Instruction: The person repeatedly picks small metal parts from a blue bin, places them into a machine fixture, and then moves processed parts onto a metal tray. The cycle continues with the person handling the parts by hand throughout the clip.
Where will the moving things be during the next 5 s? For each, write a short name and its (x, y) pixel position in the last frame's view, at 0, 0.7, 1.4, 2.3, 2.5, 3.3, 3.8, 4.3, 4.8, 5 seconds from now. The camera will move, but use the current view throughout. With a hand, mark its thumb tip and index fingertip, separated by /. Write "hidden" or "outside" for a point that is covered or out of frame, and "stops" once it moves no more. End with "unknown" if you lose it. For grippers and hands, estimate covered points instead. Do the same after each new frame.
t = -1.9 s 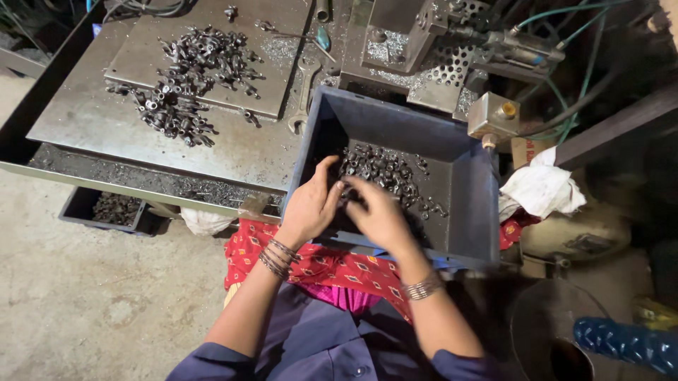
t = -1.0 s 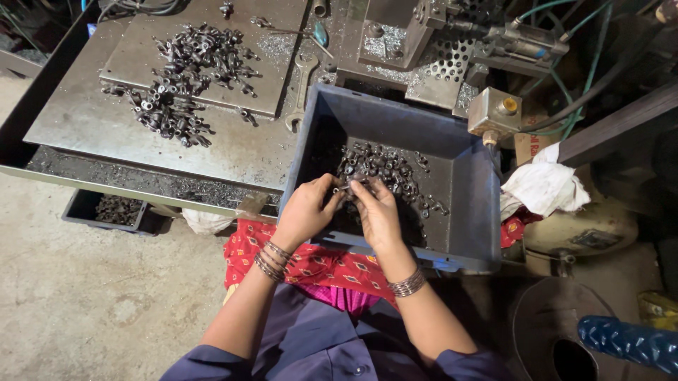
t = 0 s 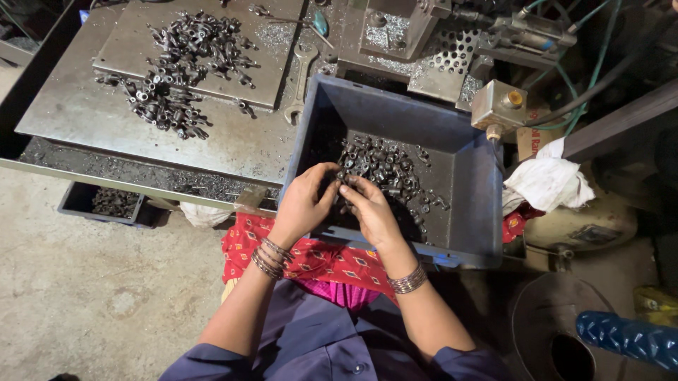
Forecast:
small metal eye fitting: (342, 178) (322, 188) (313, 162) (334, 183) (382, 144) (456, 69) (497, 44) hidden hidden hidden
left hand: (334, 190)/(333, 174) (314, 193)/(315, 177) (303, 167)/(305, 153) (328, 178)/(328, 163) (337, 167)/(337, 155) (355, 196)/(354, 187) (379, 180)/(377, 171) (405, 167)/(403, 157) (399, 195)/(396, 184) (401, 190)/(400, 179)
right hand: (343, 194)/(340, 187) (327, 195)/(326, 188) (317, 173)/(316, 167) (341, 179)/(339, 172) (395, 129)/(391, 131) (462, 50)/(452, 66) (488, 40)/(495, 23) (510, 39)/(515, 25) (541, 137)/(540, 119) (547, 134)/(541, 115)

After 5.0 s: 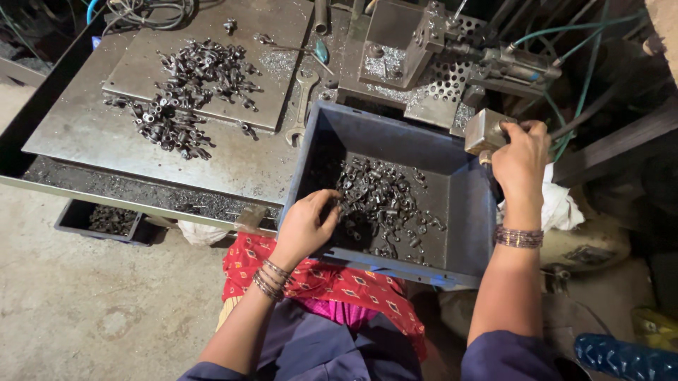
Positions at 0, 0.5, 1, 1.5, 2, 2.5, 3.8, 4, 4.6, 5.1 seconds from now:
small metal eye fitting: hidden hidden (379, 144) (395, 144) (390, 159) (374, 176) (362, 141) (364, 143) (373, 145) (434, 60)
left hand: (337, 214)/(337, 200) (340, 209)/(338, 163) (373, 164)/(370, 116) (384, 139)/(375, 106) (378, 164)/(378, 146) (364, 184)/(364, 170) (351, 147)/(351, 135) (354, 149)/(352, 138) (364, 151)/(363, 139) (365, 124)/(365, 114)
right hand: (511, 148)/(503, 127) (348, 220)/(355, 178) (372, 172)/(380, 134) (387, 155)/(389, 138) (392, 168)/(397, 149) (377, 186)/(379, 167) (360, 157)/(363, 137) (362, 159)/(365, 139) (371, 160)/(374, 140) (443, 45)/(437, 45)

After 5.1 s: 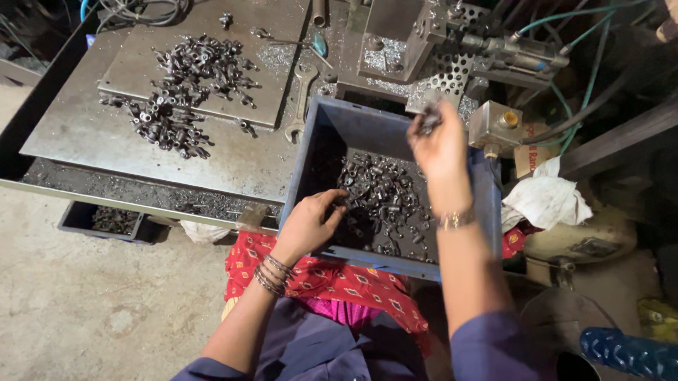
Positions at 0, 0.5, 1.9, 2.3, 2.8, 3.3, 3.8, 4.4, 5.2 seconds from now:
small metal eye fitting: (429, 121) (465, 34) outside hidden hidden hidden hidden hidden hidden
heap of small metal fittings: (169, 125) (169, 125) (169, 125) (169, 125) (169, 125) (169, 125) (195, 47) (223, 91) (254, 91)
left hand: (342, 210)/(343, 195) (353, 180)/(353, 167) (348, 139)/(348, 127) (376, 147)/(374, 135) (367, 159)/(366, 146) (225, 100)/(213, 86) (223, 35)/(187, 8) (246, 101)/(229, 80) (280, 112)/(265, 97)
right hand: (440, 104)/(433, 103) outside/(465, 12) outside (547, 57)/(545, 41) (536, 103)/(526, 84) (403, 159)/(404, 135) (416, 134)/(415, 123) (409, 160)/(414, 147) (436, 151)/(439, 142)

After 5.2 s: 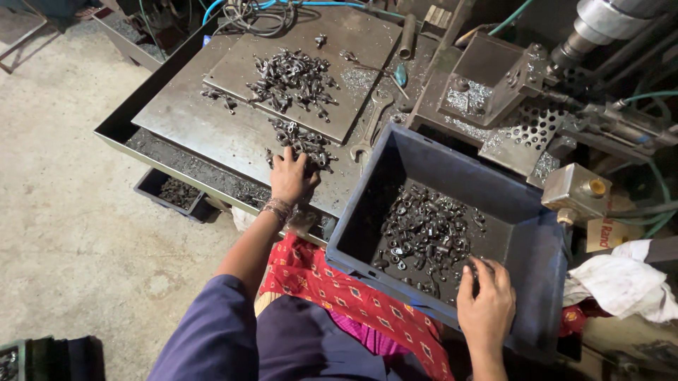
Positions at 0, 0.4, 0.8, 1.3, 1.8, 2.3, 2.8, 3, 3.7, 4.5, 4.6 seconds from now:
small metal eye fitting: hidden hidden hidden hidden hidden (450, 273) (436, 243) (505, 191) (534, 150) (567, 104) hidden
heap of small metal fittings: (301, 143) (301, 158) stops
handful of small metal fittings: hidden hidden (314, 177) (317, 185) (409, 283) (415, 272) (403, 249) (413, 259) hidden hidden hidden
left hand: (317, 175)/(306, 158) (318, 170)/(317, 163) (325, 188)/(325, 173) (309, 152)/(314, 158) (407, 248)/(415, 243) (433, 273)/(440, 263) (416, 254)/(416, 244) (420, 265)/(423, 253) (422, 274)/(416, 266) (428, 273)/(424, 266) (431, 275)/(423, 270)
right hand: (467, 270)/(474, 259) (476, 276)/(482, 267) (484, 300)/(489, 290) (478, 306)/(482, 297) (441, 294)/(448, 272) (443, 281)/(455, 262) (445, 254)/(451, 242) (520, 176)/(515, 174) (538, 148)/(539, 150) (585, 90)/(559, 99) (594, 97)/(562, 99)

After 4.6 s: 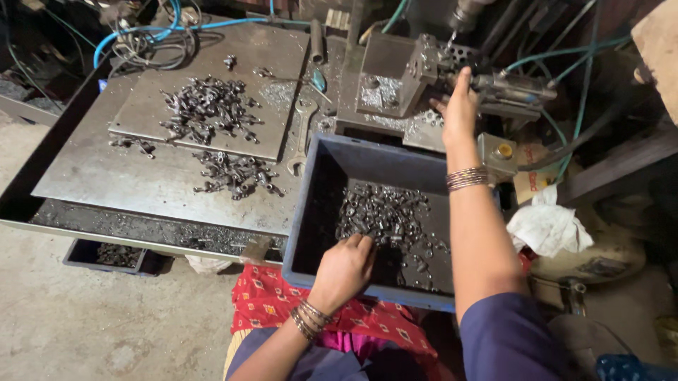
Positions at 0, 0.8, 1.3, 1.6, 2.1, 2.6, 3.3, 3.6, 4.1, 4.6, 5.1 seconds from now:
small metal eye fitting: hidden hidden hidden (371, 251) (368, 251) (384, 245) (382, 244) (374, 246) (370, 247) (365, 248) (368, 253)
handful of small metal fittings: hidden hidden (363, 251) (361, 246) (357, 252) (357, 256) (350, 258) stops
left hand: (374, 252)/(366, 249) (377, 267)/(372, 258) (370, 263)/(362, 216) (374, 264)/(361, 215) (365, 260)/(359, 220) (374, 264)/(370, 248) (367, 258)/(364, 249) (366, 264)/(359, 257) (367, 270)/(361, 255) (364, 266)/(355, 259) (364, 266)/(360, 250)
right hand: (466, 64)/(444, 70) (520, 179)/(512, 158) (373, 256)/(369, 243) (375, 250)/(374, 246) (373, 257)/(367, 250) (387, 247)/(383, 243) (379, 250)/(381, 242) (373, 255)/(373, 249) (370, 258)/(369, 246) (372, 257)/(367, 245) (370, 262)/(369, 254)

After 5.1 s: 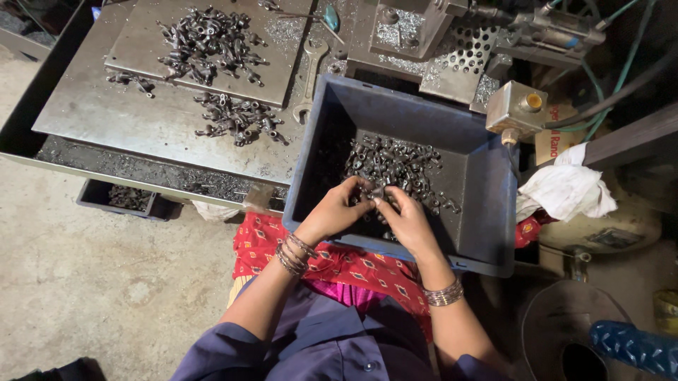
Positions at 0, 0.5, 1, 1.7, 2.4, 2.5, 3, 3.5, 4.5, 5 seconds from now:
small metal eye fitting: (376, 193) (411, 194) (456, 28) (486, 10) hidden hidden hidden hidden hidden hidden
left hand: (372, 204)/(369, 189) (370, 195)/(366, 182) (371, 203)/(361, 192) (369, 202)/(360, 198) (371, 200)/(360, 196) (370, 201)/(361, 196) (373, 204)/(362, 192) (378, 199)/(348, 151) (263, 125)/(265, 103) (252, 123)/(249, 118)
right hand: (377, 201)/(376, 194) (420, 172)/(410, 176) outside (474, 21)/outside (500, 47)/(521, 26) (524, 101)/(534, 74) (525, 122)/(532, 97) (367, 209)/(360, 193) (354, 181)/(355, 173) (350, 188)/(352, 179)

